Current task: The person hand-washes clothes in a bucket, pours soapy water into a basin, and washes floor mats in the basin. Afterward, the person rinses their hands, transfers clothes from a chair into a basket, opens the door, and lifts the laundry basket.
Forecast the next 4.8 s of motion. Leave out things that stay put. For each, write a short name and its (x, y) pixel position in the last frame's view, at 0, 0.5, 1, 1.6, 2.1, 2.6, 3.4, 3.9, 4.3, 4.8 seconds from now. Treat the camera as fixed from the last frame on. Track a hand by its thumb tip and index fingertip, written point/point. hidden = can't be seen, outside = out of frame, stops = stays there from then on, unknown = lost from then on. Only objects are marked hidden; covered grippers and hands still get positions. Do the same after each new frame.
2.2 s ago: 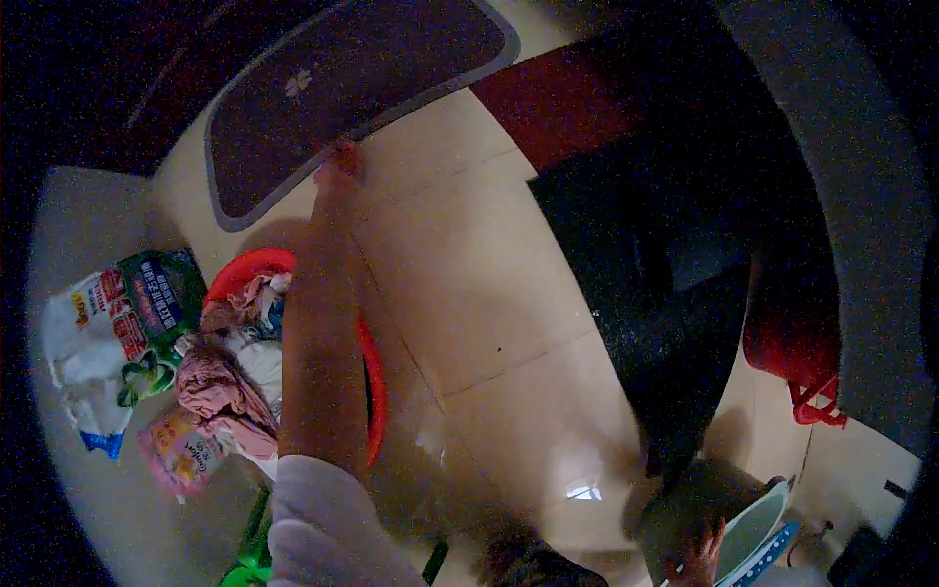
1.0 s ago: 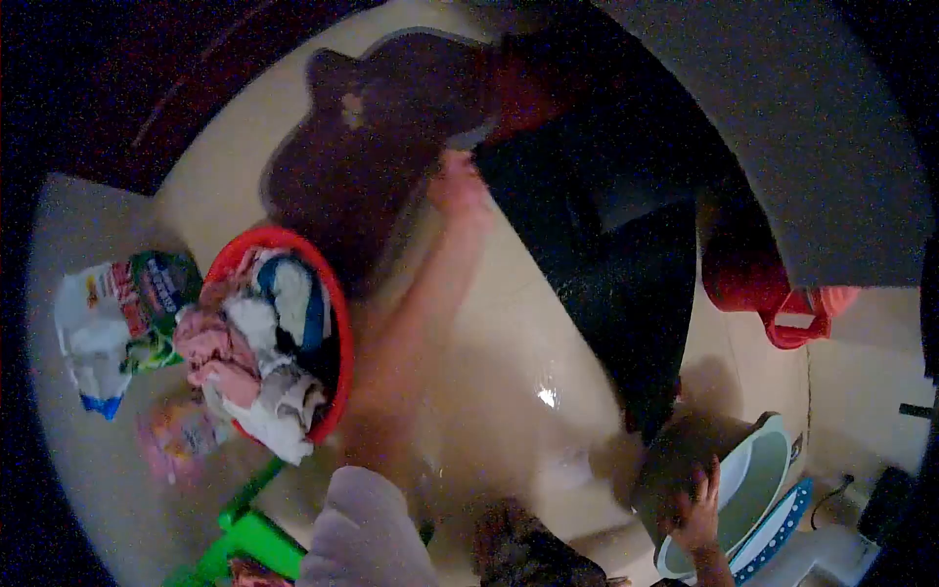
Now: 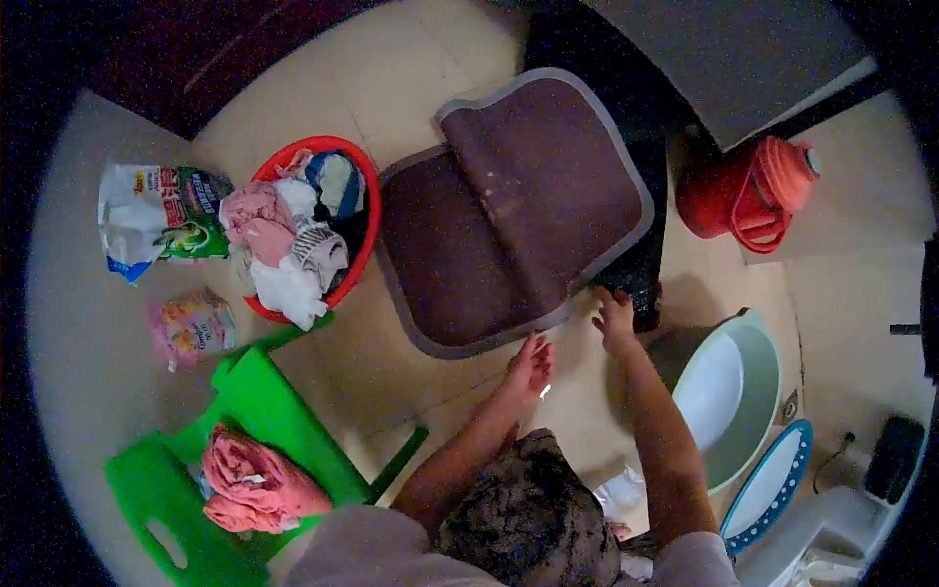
brown floor mat with grey border: (511, 213) (514, 217) (538, 206) (752, 462) (804, 485) (755, 422) (717, 364) (689, 342) (676, 340) (743, 379)
left hand: (532, 338)/(535, 344) (408, 320)/(385, 323) (448, 264)/(433, 263) (739, 442)/(715, 378) (815, 490)/(810, 468) (762, 421)/(755, 412) (699, 388)/(712, 375) (669, 357)/(675, 351) (642, 341)/(636, 333) (696, 414)/(721, 383)
right hand: (598, 290)/(606, 291) (586, 298)/(594, 300) (588, 264)/(600, 253) (784, 478)/(799, 457) (829, 497)/(832, 487) (777, 437)/(779, 420) (679, 409)/(702, 379) (665, 395)/(678, 379) (671, 399)/(676, 390) (747, 394)/(775, 389)

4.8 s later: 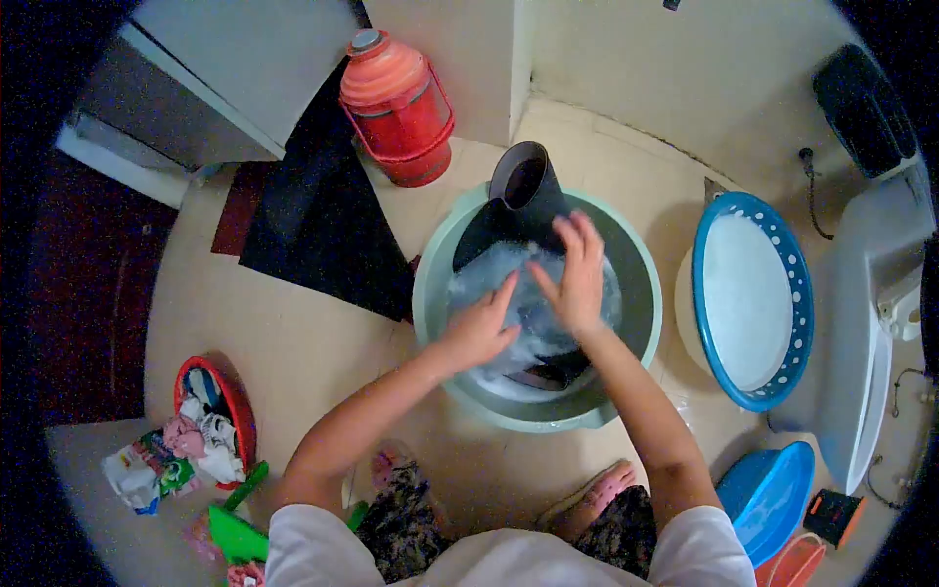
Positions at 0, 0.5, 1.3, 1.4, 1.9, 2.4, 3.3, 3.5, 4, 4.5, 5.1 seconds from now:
brown floor mat with grey border: (518, 257) (521, 308) (517, 322) (525, 328) (547, 318) (528, 325) (540, 338) (536, 344) (518, 328) (535, 333) (534, 340)
left hand: (514, 336)/(513, 282) (517, 295)/(519, 263) (515, 292)/(506, 266) (516, 308)/(508, 284) (548, 313)/(540, 291) (517, 334)/(508, 308) (526, 345)/(523, 325) (511, 336)/(508, 333) (490, 324)/(485, 279) (493, 345)/(498, 307) (468, 343)/(485, 295)
right hand: (534, 267)/(557, 226) (514, 354)/(507, 320) (534, 314)/(544, 293) (538, 318)/(547, 297) (556, 289)/(557, 257) (522, 279)/(509, 257) (543, 318)/(554, 302) (548, 331)/(554, 322) (519, 301)/(523, 281) (570, 294)/(563, 278) (600, 325)/(568, 288)

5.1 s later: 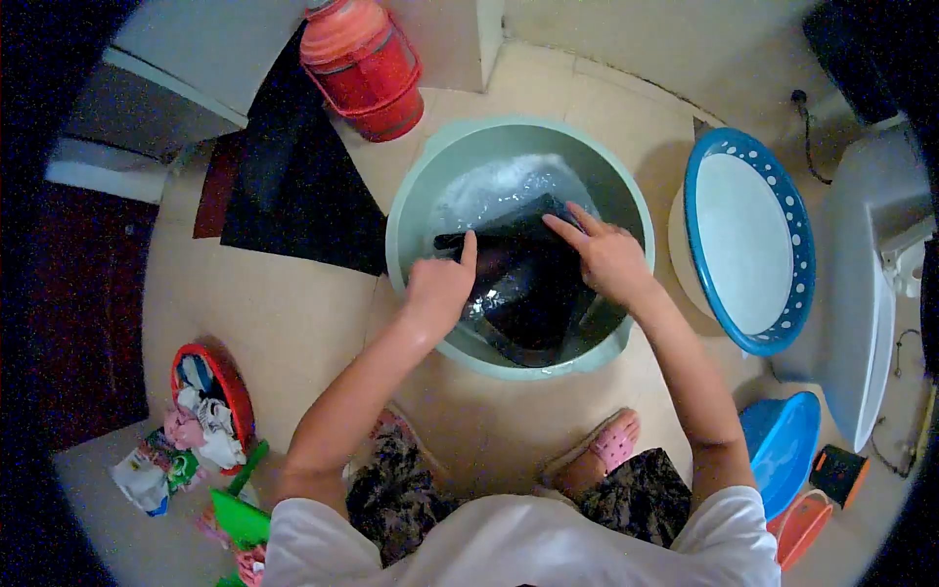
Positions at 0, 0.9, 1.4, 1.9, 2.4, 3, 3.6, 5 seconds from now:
brown floor mat with grey border: (521, 279) (489, 282) (507, 265) (521, 254) (513, 245) (518, 246) (502, 259) (518, 243)
left hand: (452, 288)/(465, 235) (462, 234)/(458, 217) (476, 216)/(469, 215) (509, 287)/(501, 285) (494, 218)/(495, 192) (506, 227)/(507, 195) (492, 221)/(496, 196) (474, 314)/(472, 293)
right hand: (592, 260)/(554, 221) (512, 279)/(514, 279) (515, 214)/(533, 200) (519, 224)/(533, 213) (512, 265)/(519, 215) (505, 246)/(529, 211) (511, 264)/(527, 253) (534, 310)/(527, 284)

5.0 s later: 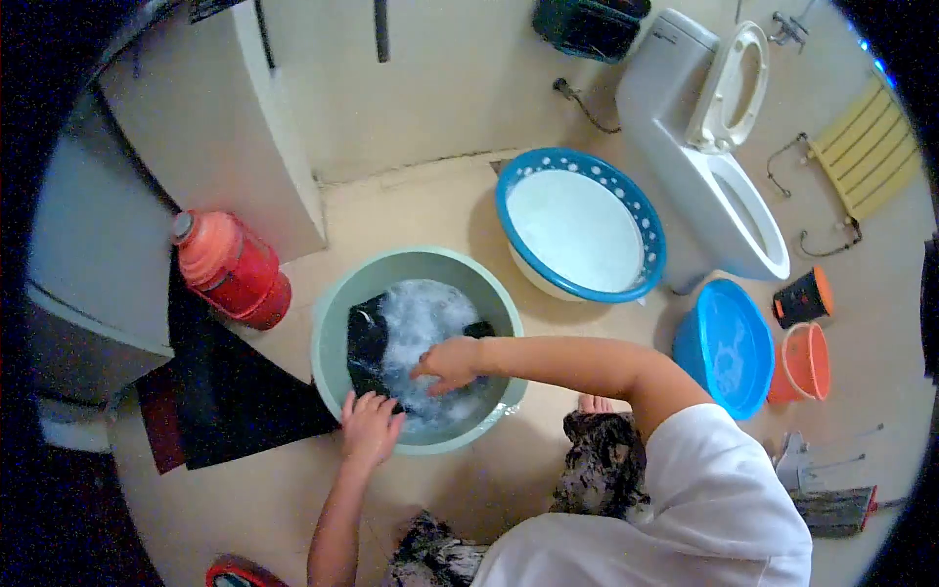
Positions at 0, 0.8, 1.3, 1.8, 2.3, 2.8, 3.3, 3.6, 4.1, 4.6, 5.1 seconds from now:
left hand: (403, 418)/(393, 405) (451, 353)/(435, 322) (584, 255)/(584, 229) (580, 244)/(572, 231) (556, 221)/(560, 223) (562, 213)/(565, 212) (572, 223)/(584, 221) (577, 232)/(581, 240) (553, 239)/(556, 240) (534, 271)/(524, 264) (597, 243)/(602, 252)
right hand: (442, 388)/(426, 374) (571, 261)/(570, 258) (560, 250)/(554, 256) (597, 214)/(590, 226) (596, 220)/(596, 219) (599, 224)/(590, 226) (580, 224)/(573, 221) (571, 241)/(565, 245) (553, 245)/(552, 238) (562, 242)/(553, 244) (558, 252)/(552, 260)

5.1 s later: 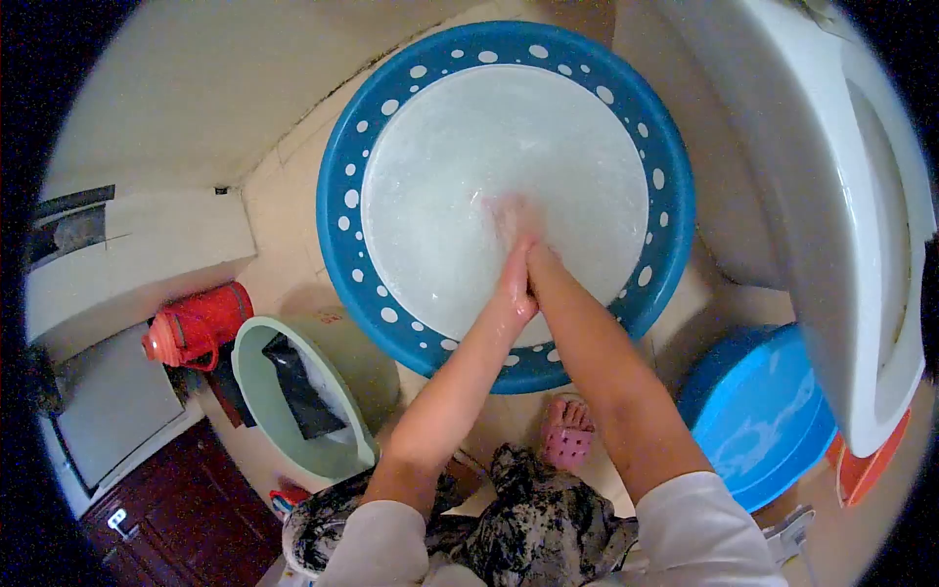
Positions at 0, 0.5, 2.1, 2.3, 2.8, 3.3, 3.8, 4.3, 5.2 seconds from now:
left hand: (526, 226)/(545, 234) (503, 226)/(545, 233) (495, 304)/(506, 278) (496, 306)/(508, 282) (531, 304)/(542, 270) (450, 277)/(467, 233) (503, 335)/(496, 335) (383, 329)/(380, 284) (341, 369)/(342, 342)
right hand: (510, 198)/(501, 209) (508, 190)/(508, 191) (754, 390)/(762, 372) (756, 389)/(767, 375) (773, 420)/(770, 414) (412, 369)/(407, 335) (432, 293)/(449, 308) (535, 260)/(522, 218) (536, 358)/(534, 316)

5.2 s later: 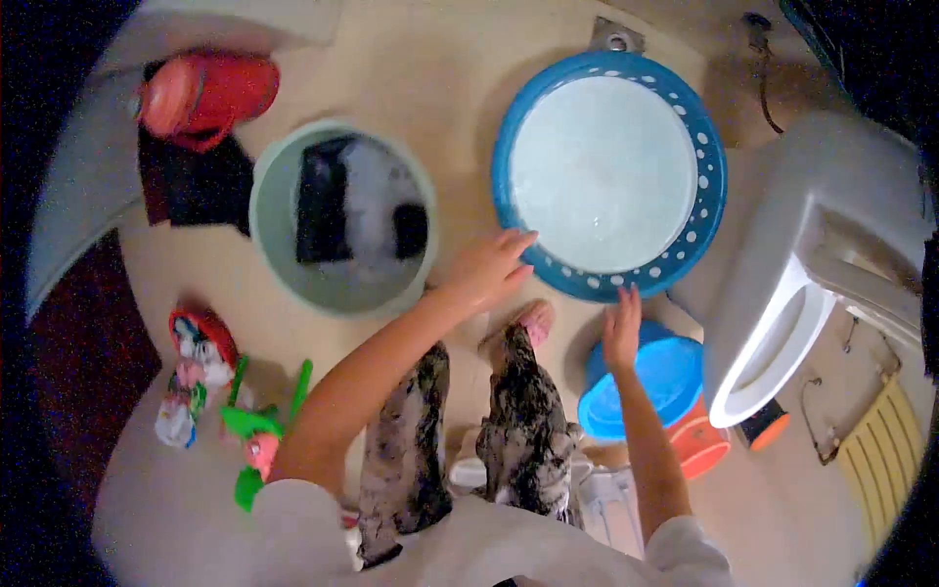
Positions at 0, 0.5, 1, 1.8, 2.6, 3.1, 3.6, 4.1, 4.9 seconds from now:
bundle of coral and grey clothes: (261, 452) (261, 452) (261, 452) (280, 438) (226, 442) (202, 360) (219, 340) (231, 358) (237, 356)
red laundry basket with clothes: (201, 346) (201, 346) (201, 346) (201, 346) (201, 346) (201, 346) (201, 346) (201, 346) (213, 362)
left hand: (510, 269)/(511, 243) (399, 523)/(387, 509) (416, 548)/(409, 538) (273, 459)/(286, 463) (213, 464)/(220, 455) (189, 391)/(195, 372) (198, 360)/(207, 356) (227, 400)/(234, 393) (241, 399)/(245, 395)
right hand: (608, 318)/(623, 298) (636, 490)/(641, 472) (527, 510)/(527, 496) (242, 471)/(229, 448) (204, 463)/(201, 452) (187, 386)/(174, 380) (199, 367)/(181, 368) (209, 380)/(192, 374) (195, 329)/(199, 324)

